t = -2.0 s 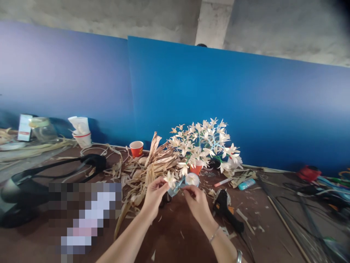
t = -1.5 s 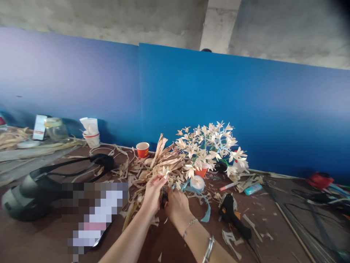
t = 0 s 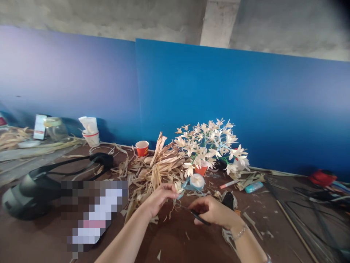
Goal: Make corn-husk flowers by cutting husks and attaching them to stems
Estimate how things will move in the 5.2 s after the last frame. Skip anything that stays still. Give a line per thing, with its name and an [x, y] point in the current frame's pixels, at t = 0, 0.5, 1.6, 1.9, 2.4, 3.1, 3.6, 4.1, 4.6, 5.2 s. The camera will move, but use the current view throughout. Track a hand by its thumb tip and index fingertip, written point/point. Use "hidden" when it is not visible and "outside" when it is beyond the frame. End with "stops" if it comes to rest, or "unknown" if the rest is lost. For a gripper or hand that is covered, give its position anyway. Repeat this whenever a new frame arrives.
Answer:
small white corn-husk flower: [178, 188] [178, 187] [188, 195] [191, 196] [189, 202] [189, 209] [190, 214] [188, 197] [186, 196] [178, 183]
left hand: [178, 197]/[176, 195] [179, 193]/[175, 193] [185, 196]/[184, 197] [188, 200]/[189, 194] [188, 205]/[187, 206] [193, 214]/[187, 212] [193, 217]/[189, 216] [185, 199]/[183, 202] [187, 197]/[184, 199] [178, 186]/[177, 186]
right hand: [195, 224]/[188, 212] [196, 222]/[190, 213] [190, 198]/[191, 204] [195, 201]/[193, 203] [194, 202]/[194, 205] [193, 203]/[193, 205] [192, 207]/[192, 207] [198, 194]/[198, 195] [192, 197]/[196, 202] [207, 187]/[204, 188]

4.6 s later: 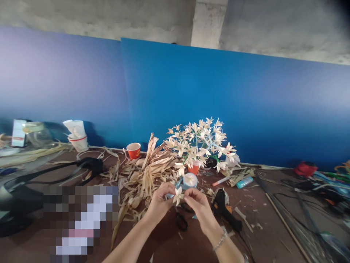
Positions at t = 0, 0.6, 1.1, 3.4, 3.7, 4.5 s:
small white corn-husk flower: [178, 196] [170, 184] [180, 196] hidden hidden hidden
left hand: [179, 197]/[176, 199] [170, 187]/[169, 187] [177, 195]/[181, 194] unknown
right hand: [184, 196]/[188, 201] [199, 185]/[197, 186] [184, 195]/[187, 201] [185, 211]/[180, 206] [190, 216]/[181, 205] [179, 214]/[177, 205]

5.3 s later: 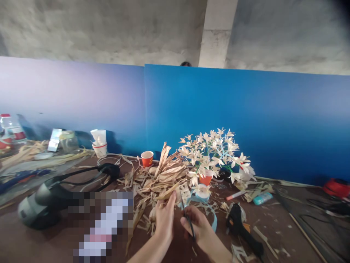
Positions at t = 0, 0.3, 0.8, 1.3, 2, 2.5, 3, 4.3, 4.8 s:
black-handled scissors: [187, 217] [187, 218] [188, 216] [189, 216] [191, 216] [197, 217] [195, 212] [190, 216] [189, 216]
piece of dried corn husk: [168, 192] [168, 192] [171, 192] [172, 193] [175, 198] [186, 206] [189, 205] [178, 189] [178, 192]
left hand: [174, 192]/[172, 189] [174, 191]/[172, 189] [175, 192]/[175, 191] [177, 193]/[176, 192] [180, 197]/[178, 196] [188, 208]/[189, 205] [188, 200]/[188, 208] [176, 191]/[170, 194] [178, 193]/[172, 201]
right hand: [181, 218]/[183, 217] [179, 222]/[184, 219] [182, 219]/[185, 219] [181, 219]/[185, 217] [183, 218]/[183, 210] [193, 215]/[193, 214] [202, 216]/[194, 209] [182, 219]/[184, 220] [181, 216]/[183, 217]

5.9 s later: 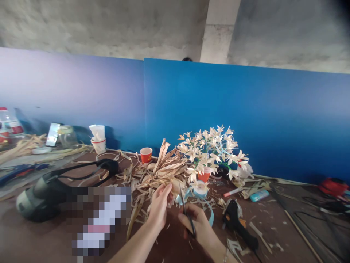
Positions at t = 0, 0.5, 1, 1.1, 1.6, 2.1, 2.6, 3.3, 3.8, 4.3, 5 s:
black-handled scissors: [186, 213] [187, 212] [186, 214] [187, 214] [187, 215] [188, 217] [189, 219] [188, 221] [188, 219] [189, 218] [191, 217]
piece of dried corn husk: [175, 187] [175, 190] [172, 192] [172, 192] [171, 193] [169, 195] [169, 197] [171, 196] [171, 195] [171, 194] [176, 191]
right hand: [177, 214]/[181, 216] [180, 214]/[182, 217] [179, 217]/[183, 221] [180, 218]/[183, 222] [181, 220]/[184, 223] [182, 224]/[186, 226] [184, 227]/[187, 228] [183, 229]/[185, 230] [182, 227]/[186, 228] [182, 223]/[187, 225] [182, 221]/[187, 222]

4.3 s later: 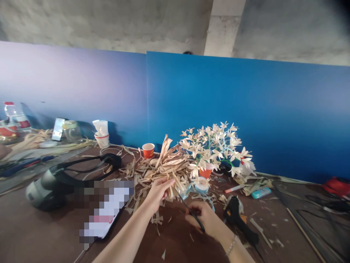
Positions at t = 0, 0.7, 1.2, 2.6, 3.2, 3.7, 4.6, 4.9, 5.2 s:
black-handled scissors: [191, 212] [192, 211] [193, 211] [201, 204] [200, 202] [197, 213] [198, 216] stops
piece of dried corn husk: [173, 188] [178, 186] [179, 186] [188, 195] [188, 194] [174, 193] [177, 198] stops
left hand: [176, 179]/[172, 187] [176, 180]/[173, 187] [176, 181]/[175, 186] [187, 193]/[184, 192] [185, 189]/[181, 191] [176, 183]/[174, 187] [180, 190]/[178, 193] stops
right hand: [184, 217]/[188, 219] [184, 215]/[189, 216] [182, 213]/[188, 215] [194, 200]/[196, 196] [194, 200]/[194, 197] [194, 222]/[192, 221] [195, 225]/[194, 226] stops

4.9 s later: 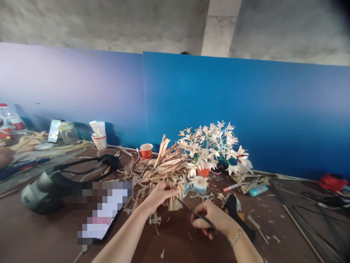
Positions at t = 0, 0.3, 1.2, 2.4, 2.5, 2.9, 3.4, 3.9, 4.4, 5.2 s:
black-handled scissors: [196, 215] [196, 215] [197, 216] [189, 211] [189, 210] [189, 209] [189, 209] [190, 209] [191, 212] [193, 215]
piece of dried corn husk: [176, 199] [176, 199] [177, 200] [174, 186] [174, 186] [175, 187] [175, 187] [174, 187] [173, 191] [174, 196]
left hand: [180, 191]/[177, 194] [180, 191]/[177, 194] [180, 193]/[176, 199] [173, 178]/[169, 186] [175, 179]/[171, 187] [175, 180]/[173, 187] [175, 179]/[172, 186] [175, 179]/[172, 186] [176, 180]/[174, 188] [177, 189]/[174, 196]
right hand: [194, 225]/[192, 225] [194, 224]/[193, 226] [195, 225]/[193, 225] [183, 216]/[185, 217] [182, 214]/[184, 216] [181, 211]/[185, 215] [182, 211]/[187, 215] [182, 213]/[188, 218] [184, 217]/[189, 222] [189, 221]/[191, 223]

